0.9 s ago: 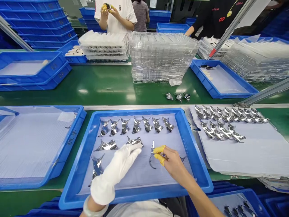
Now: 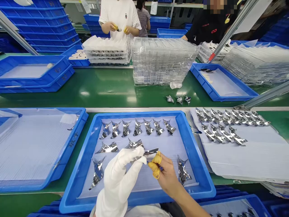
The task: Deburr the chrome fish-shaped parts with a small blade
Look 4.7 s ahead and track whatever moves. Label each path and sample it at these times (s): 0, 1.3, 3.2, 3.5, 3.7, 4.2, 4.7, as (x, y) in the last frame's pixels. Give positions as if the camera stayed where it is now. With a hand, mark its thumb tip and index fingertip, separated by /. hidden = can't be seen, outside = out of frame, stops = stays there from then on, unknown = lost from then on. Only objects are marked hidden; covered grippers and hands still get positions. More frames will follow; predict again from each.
chrome fish-shaped part: (147, 154) (147, 164) (144, 173) (145, 172) (145, 167) (149, 167) (149, 172)
small deburring blade: (160, 168) (168, 168) (163, 164) (165, 170) (164, 172) (166, 172) (168, 172)
left hand: (139, 158)/(142, 152) (145, 153)/(135, 136) unknown
right hand: (151, 160)/(152, 172) (152, 162)/(155, 170) (143, 157)/(151, 166) (144, 171)/(151, 175) (149, 169)/(152, 177) (151, 175)/(152, 187) (152, 167)/(153, 175)

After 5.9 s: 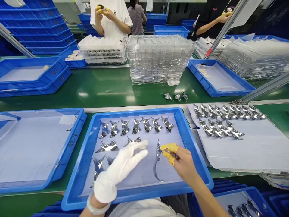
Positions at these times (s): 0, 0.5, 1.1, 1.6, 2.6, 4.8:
chrome fish-shaped part: (157, 160) (149, 154) (150, 156) (146, 156) (142, 163) (143, 160)
small deburring blade: (174, 155) (161, 168) (162, 173) (160, 180) (164, 164) (164, 166)
left hand: (140, 153)/(144, 145) (142, 152)/(142, 146) (137, 159)/(141, 146) (135, 154)/(135, 139) (137, 142)/(135, 138) (138, 149)/(139, 142)
right hand: (164, 150)/(160, 151) (152, 162)/(146, 164) (152, 162)/(147, 170) (157, 165)/(146, 171) (148, 163)/(154, 173) (146, 163)/(152, 171)

